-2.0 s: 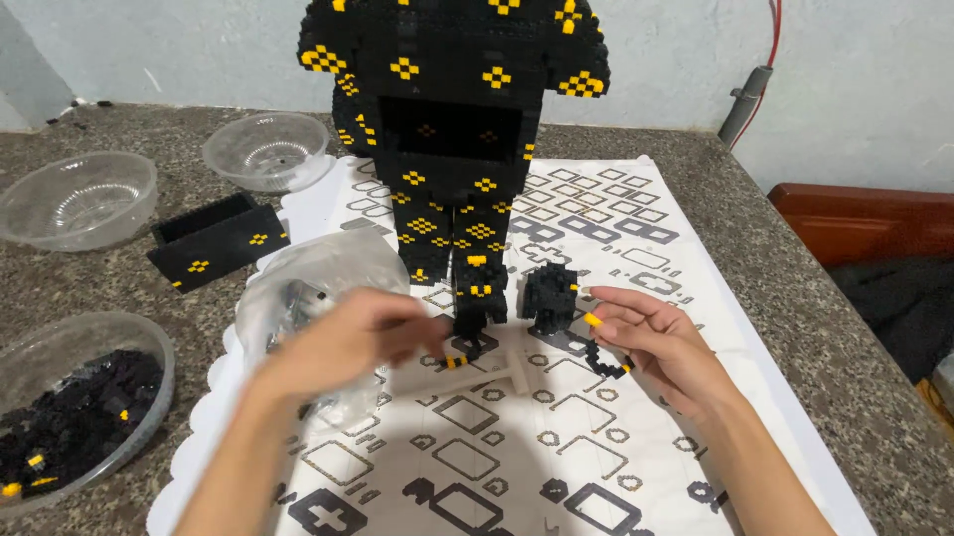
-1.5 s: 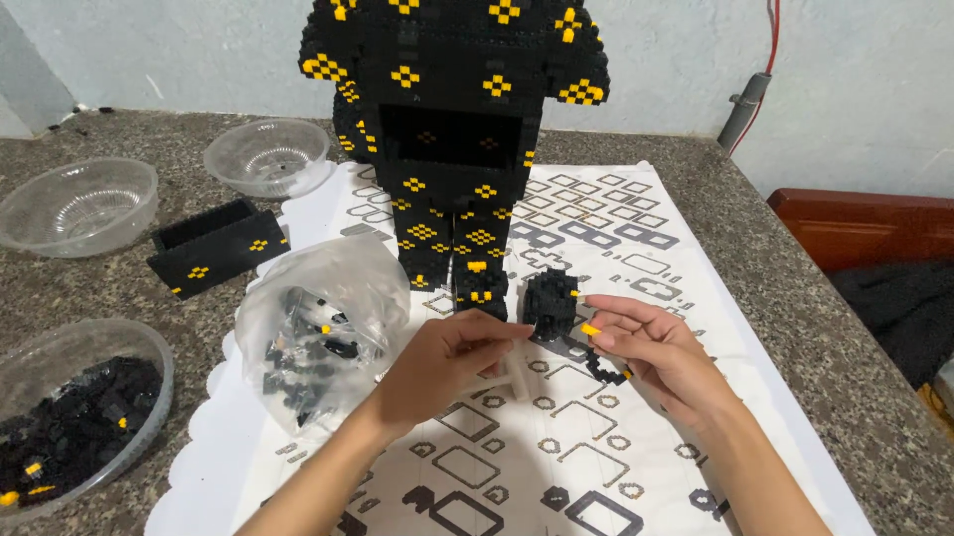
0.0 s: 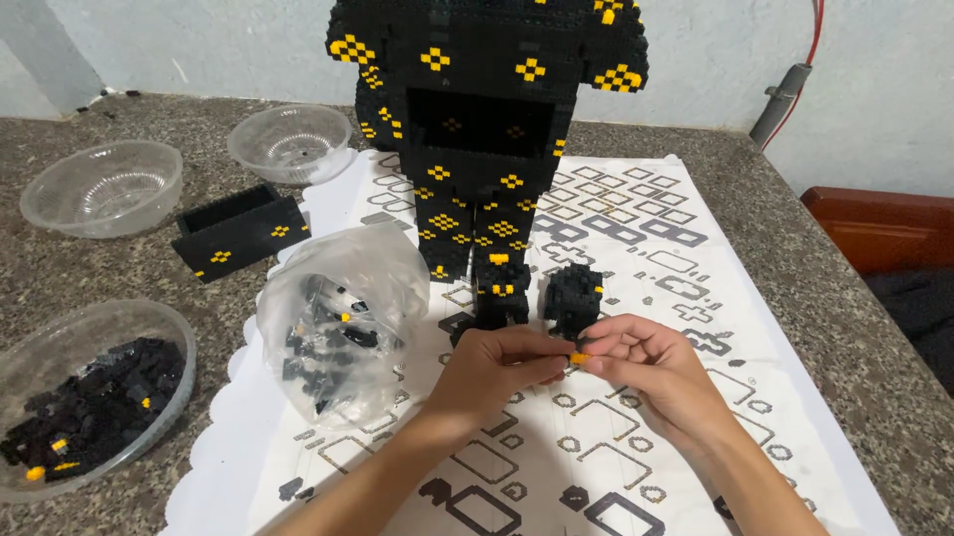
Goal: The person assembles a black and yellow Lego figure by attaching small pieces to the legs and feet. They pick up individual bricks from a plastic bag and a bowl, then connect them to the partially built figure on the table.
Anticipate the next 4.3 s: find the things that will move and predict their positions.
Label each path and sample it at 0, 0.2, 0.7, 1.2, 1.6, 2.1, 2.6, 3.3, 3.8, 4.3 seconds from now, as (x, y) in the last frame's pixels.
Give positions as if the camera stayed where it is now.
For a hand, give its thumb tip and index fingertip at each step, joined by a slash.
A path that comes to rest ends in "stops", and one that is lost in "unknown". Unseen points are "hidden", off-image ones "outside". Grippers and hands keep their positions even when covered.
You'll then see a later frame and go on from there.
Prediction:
black and yellow ring-shaped brick assembly: (581, 356) (582, 358) (586, 362) (587, 364) (587, 370) (589, 375) (593, 379) (594, 382) (605, 387) (606, 383)
small translucent white plastic hammer: hidden hidden hidden hidden hidden hidden hidden hidden (523, 374) (565, 361)
tiny black brick: (568, 359) (567, 361) (571, 365) (571, 366) (572, 373) (574, 376) (579, 381) (581, 383) (570, 396) (564, 388)
left hand: (563, 366)/(573, 346) (564, 366)/(573, 348) (568, 372)/(577, 353) (568, 371)/(576, 358) (567, 374)/(576, 363) (573, 385)/(580, 367) (578, 393)/(581, 368) (577, 390)/(544, 384) (532, 386)/(524, 375) (566, 370)/(569, 368)
right hand: (592, 366)/(585, 336) (592, 368)/(586, 338) (593, 374)/(585, 340) (595, 376)/(586, 342) (595, 383)/(587, 344) (598, 382)/(589, 342) (601, 389)/(594, 350) (601, 390)/(597, 356) (588, 394)/(579, 377) (588, 391)/(578, 374)

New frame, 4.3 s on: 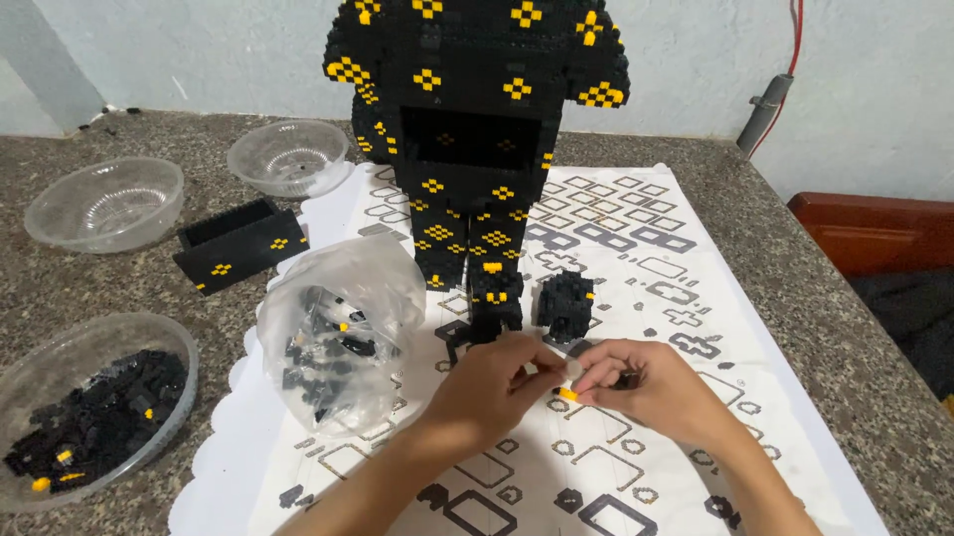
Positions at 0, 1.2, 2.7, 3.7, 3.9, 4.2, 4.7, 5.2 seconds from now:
black and yellow ring-shaped brick assembly: (596, 387) (605, 376) (624, 359) stops
small translucent white plastic hammer: (555, 366) (529, 359) (521, 389) stops
left hand: (556, 375)/(560, 373) (517, 357)/(525, 360) (309, 336)/(333, 344) (338, 309)/(334, 312) (344, 305)/(339, 315) (372, 330)/(366, 346) (469, 322)/(491, 311) (529, 346)/(533, 331)
right hand: (580, 395)/(570, 379) (602, 377)/(585, 356) (613, 349)/(586, 348) (616, 361)/(601, 323) (617, 359)/(602, 320) (613, 355)/(595, 319) (610, 356)/(597, 316) (608, 362)/(598, 320)

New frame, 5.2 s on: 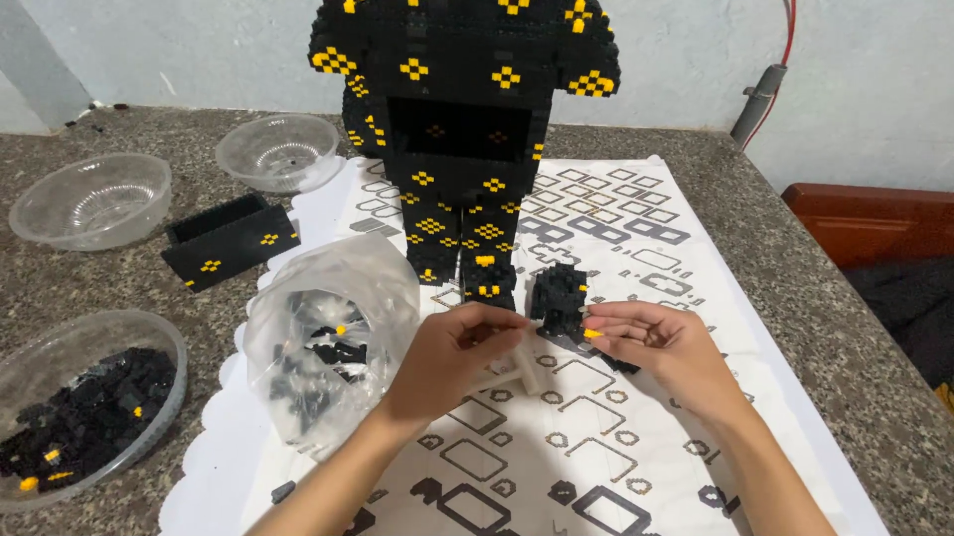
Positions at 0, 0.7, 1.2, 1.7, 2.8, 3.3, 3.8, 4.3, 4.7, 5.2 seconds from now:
black and yellow ring-shaped brick assembly: (610, 351) (584, 348) (563, 356) stops
small black brick: (534, 323) (534, 337) (549, 344) stops
left hand: (521, 339)/(525, 323) (526, 348)/(534, 331) (537, 354)/(544, 337) (539, 351)/(545, 341) stops
right hand: (601, 354)/(591, 312) (582, 364)/(577, 324) (565, 377)/(563, 331) (562, 374)/(554, 329) stops

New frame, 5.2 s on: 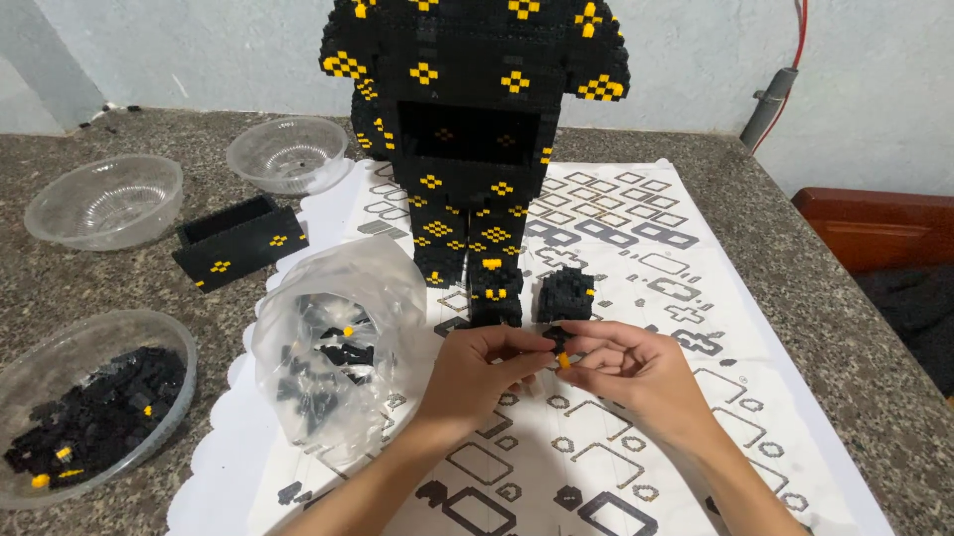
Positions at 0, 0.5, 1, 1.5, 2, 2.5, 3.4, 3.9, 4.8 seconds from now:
black and yellow ring-shaped brick assembly: (566, 359) (566, 359) (564, 359) (564, 359) (566, 360) (567, 362) (561, 368) (570, 369) (596, 382)
small black brick: (559, 342) (558, 343) (557, 343) (558, 343) (561, 346) (561, 349) (556, 355) (565, 359) (560, 384)
left hand: (549, 358)/(551, 348) (547, 358)/(551, 348) (546, 356)/(548, 348) (547, 355)/(553, 344) (548, 356)/(559, 345) (550, 358)/(559, 347) (548, 362)/(556, 356) (557, 367)/(560, 359) (527, 388)/(528, 361)
right hand: (567, 380)/(558, 328) (566, 378)/(557, 328) (566, 378)/(557, 328) (565, 380)/(556, 330) (567, 383)/(560, 329) (571, 383)/(565, 328) (568, 388)/(558, 336) (575, 387)/(558, 347) (583, 389)/(562, 379)

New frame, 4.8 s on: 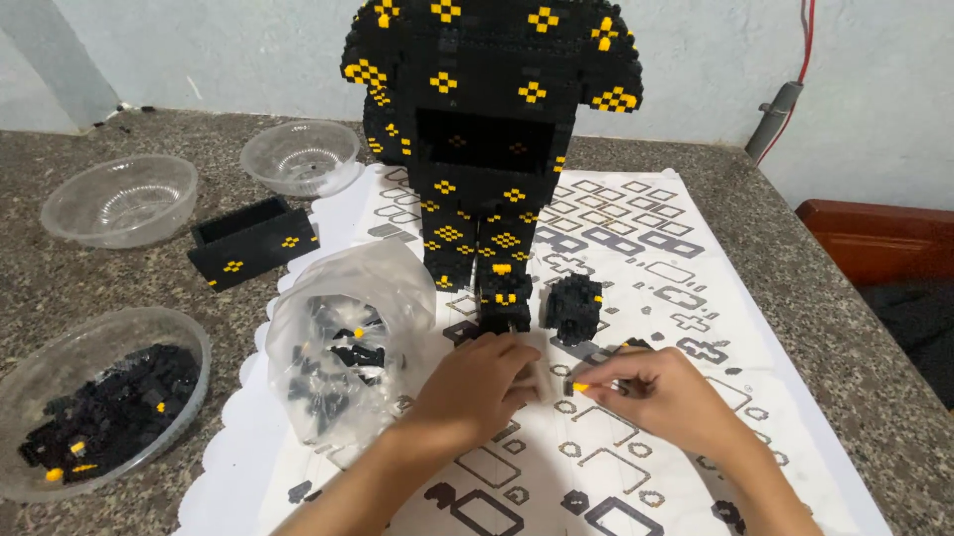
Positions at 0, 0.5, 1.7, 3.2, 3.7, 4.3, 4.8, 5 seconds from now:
small translucent white plastic hammer: (532, 378) (572, 374) (552, 353) (580, 381) (584, 384) (576, 371) (577, 379) (575, 380)
left hand: (535, 392)/(535, 365) (570, 376)/(579, 374) (542, 357)/(548, 356) (575, 388)/(577, 402) (577, 393)/(583, 400) (573, 381)/(567, 402) (575, 389)/(578, 392) (571, 390)/(574, 384)
right hand: (591, 394)/(570, 384) (580, 392)/(579, 387) (615, 359)/(601, 341) (594, 390)/(582, 381) stops

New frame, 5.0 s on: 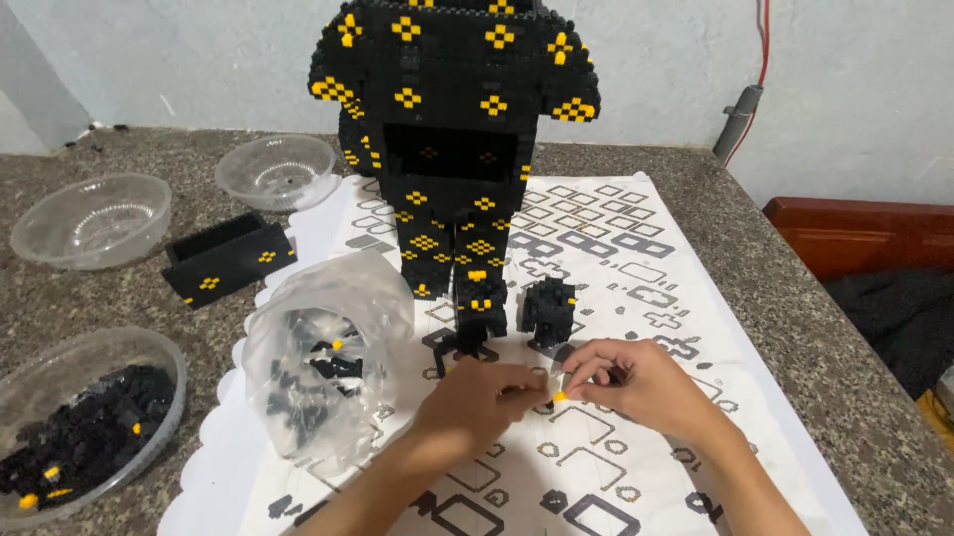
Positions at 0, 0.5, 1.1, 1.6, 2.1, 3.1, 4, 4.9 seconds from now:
black and yellow ring-shaped brick assembly: (587, 384) (586, 383) (585, 382) (574, 380) (592, 357) (609, 361) stops
small translucent white plastic hammer: (549, 381) (533, 367) (542, 371) (544, 368) (530, 375) hidden hidden hidden
small black brick: (549, 400) (549, 400) (546, 395) (547, 384) (562, 364) (590, 326) stops
left hand: (546, 391)/(549, 385) (519, 368)/(532, 361) (549, 406)/(543, 384) (547, 394)/(550, 369) (545, 381)/(541, 365) (532, 397)/(512, 397) stops
right hand: (569, 390)/(561, 381) (570, 390)/(560, 379) (569, 387)/(559, 374) (564, 384)/(554, 369) (583, 357)/(566, 348) (604, 327)/(583, 315) stops

